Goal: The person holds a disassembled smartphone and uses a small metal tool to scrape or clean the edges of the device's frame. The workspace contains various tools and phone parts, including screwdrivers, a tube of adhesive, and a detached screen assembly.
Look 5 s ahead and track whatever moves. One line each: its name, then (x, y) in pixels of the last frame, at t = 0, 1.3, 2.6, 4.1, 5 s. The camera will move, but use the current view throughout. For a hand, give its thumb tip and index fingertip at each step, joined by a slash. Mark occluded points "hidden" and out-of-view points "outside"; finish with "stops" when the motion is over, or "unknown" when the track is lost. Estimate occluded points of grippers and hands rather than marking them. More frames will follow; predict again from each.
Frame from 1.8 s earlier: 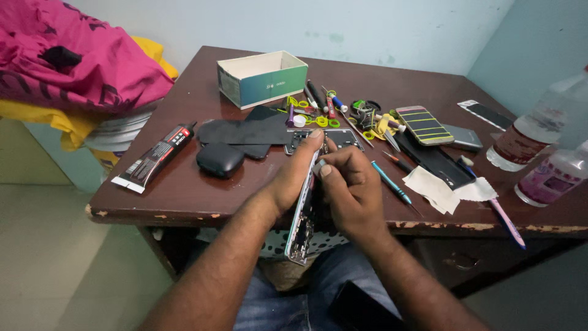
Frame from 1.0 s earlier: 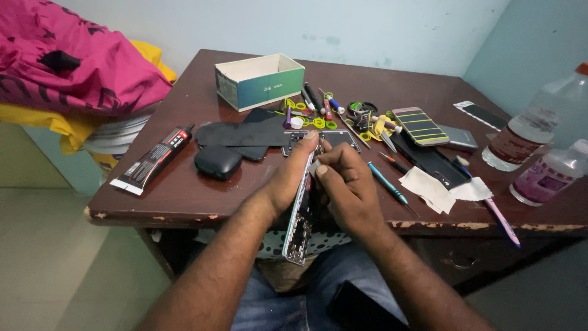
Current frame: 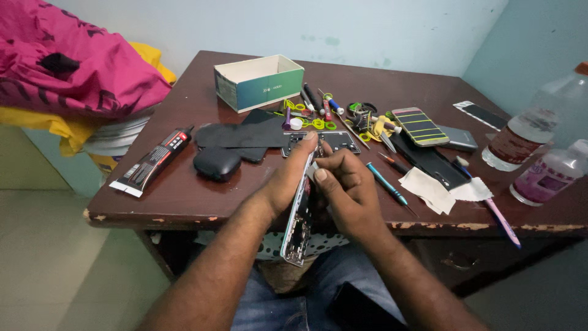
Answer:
right hand: (320, 173)/(318, 170) (321, 172)/(319, 170) (318, 171)/(317, 170) (411, 324)/(395, 285) (373, 315)/(367, 264)

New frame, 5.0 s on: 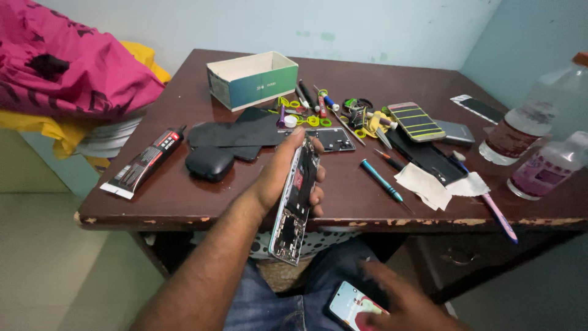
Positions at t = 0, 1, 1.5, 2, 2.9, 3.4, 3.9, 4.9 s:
black intact smartphone: (359, 310) (390, 308) (385, 311) stops
right hand: (369, 314)/(363, 262) (382, 299)/(376, 272) (371, 266)/(369, 250) (308, 184)/(301, 174) (307, 175)/(302, 172) stops

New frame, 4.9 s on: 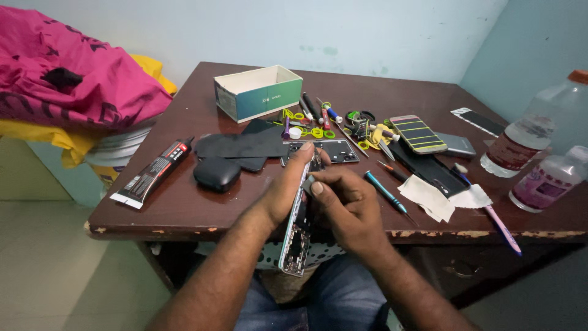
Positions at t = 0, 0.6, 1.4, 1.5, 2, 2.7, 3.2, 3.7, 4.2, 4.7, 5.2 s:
right hand: (319, 188)/(312, 180) (321, 190)/(312, 181) (316, 186)/(316, 198) (317, 186)/(320, 197) (332, 191)/(339, 202) (324, 190)/(321, 179) (319, 185)/(312, 180) (316, 187)/(309, 188) (317, 182)/(311, 183) (317, 185)/(312, 187) (356, 205)/(352, 214)

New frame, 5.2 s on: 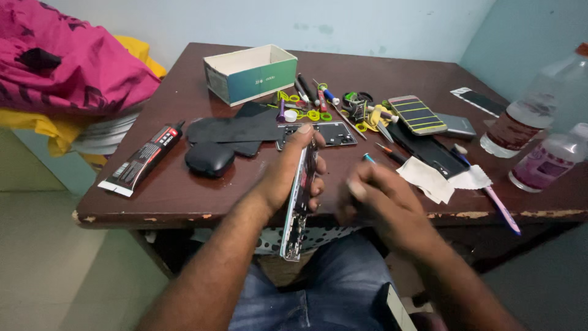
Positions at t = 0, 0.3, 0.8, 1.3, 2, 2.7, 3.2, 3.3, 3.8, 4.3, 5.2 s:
small metal scraper blade: hidden hidden hidden hidden (336, 195) (305, 169) (304, 172) (306, 170) (304, 171) (306, 170) (302, 176)
black intact smartphone: (396, 310) (396, 310) (396, 310) (412, 323) (392, 304) (392, 304) (392, 304) hidden hidden hidden hidden
right hand: (356, 187)/(352, 196) (421, 282)/(418, 293) (422, 309)/(415, 313) (414, 302)/(412, 313) (342, 201)/(332, 197) (311, 171)/(303, 167) (311, 174)/(304, 174) (314, 171)/(306, 171) (311, 172)/(305, 174) (311, 171)/(307, 172) (309, 176)/(305, 177)

